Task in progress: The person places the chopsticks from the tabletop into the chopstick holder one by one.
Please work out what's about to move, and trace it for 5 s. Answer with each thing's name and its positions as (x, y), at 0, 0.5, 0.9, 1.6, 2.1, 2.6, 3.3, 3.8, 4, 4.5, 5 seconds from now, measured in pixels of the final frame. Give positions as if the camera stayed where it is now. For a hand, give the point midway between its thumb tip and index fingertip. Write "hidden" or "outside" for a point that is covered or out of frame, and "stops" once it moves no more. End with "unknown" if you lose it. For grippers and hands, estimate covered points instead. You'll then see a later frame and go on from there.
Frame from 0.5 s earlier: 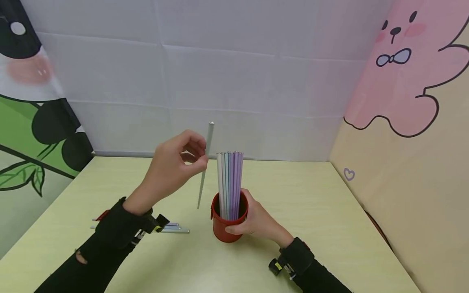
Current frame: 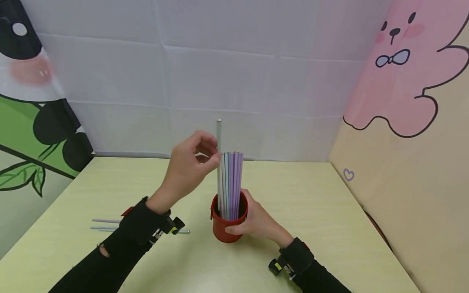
pale gray-green chopstick: (219, 165) (225, 176) (223, 189) hidden hidden hidden hidden hidden hidden hidden hidden
pale green chopstick: (144, 231) (144, 231) (144, 231) (144, 231) (144, 231) (144, 231) (144, 231) (143, 241) (145, 242) (164, 219) (199, 174)
left hand: (211, 151) (217, 161) (213, 165) (188, 184) (168, 206) (154, 230) (152, 237) (148, 240) (149, 239) (164, 214) (191, 171)

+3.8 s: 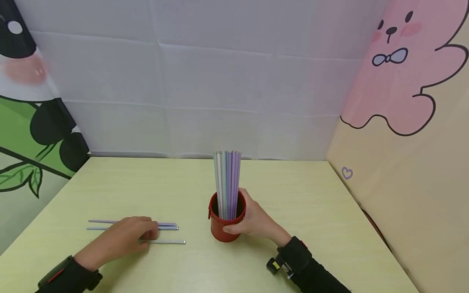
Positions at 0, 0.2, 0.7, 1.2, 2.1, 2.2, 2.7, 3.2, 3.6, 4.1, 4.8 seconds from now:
pale green chopstick: (141, 242) (143, 243) (162, 219) (196, 174) (213, 168) (214, 171) (214, 187) stops
left hand: (146, 240) (147, 239) (162, 214) (189, 171) (205, 161) (205, 163) (202, 168) (181, 180) (165, 198) (150, 220) (144, 232)

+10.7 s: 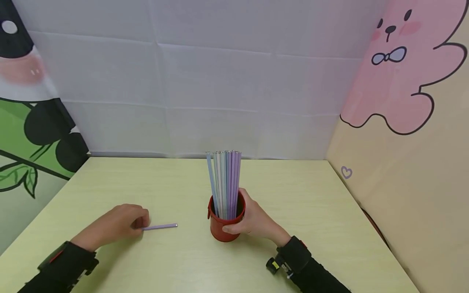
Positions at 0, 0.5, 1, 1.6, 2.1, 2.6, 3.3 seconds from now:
lavender chopstick: (135, 230) (146, 217) (173, 191) (199, 157) (213, 154) (216, 172) (213, 188)
left hand: (139, 227) (149, 216) (171, 188) (192, 154) (205, 150) (207, 164) (198, 173)

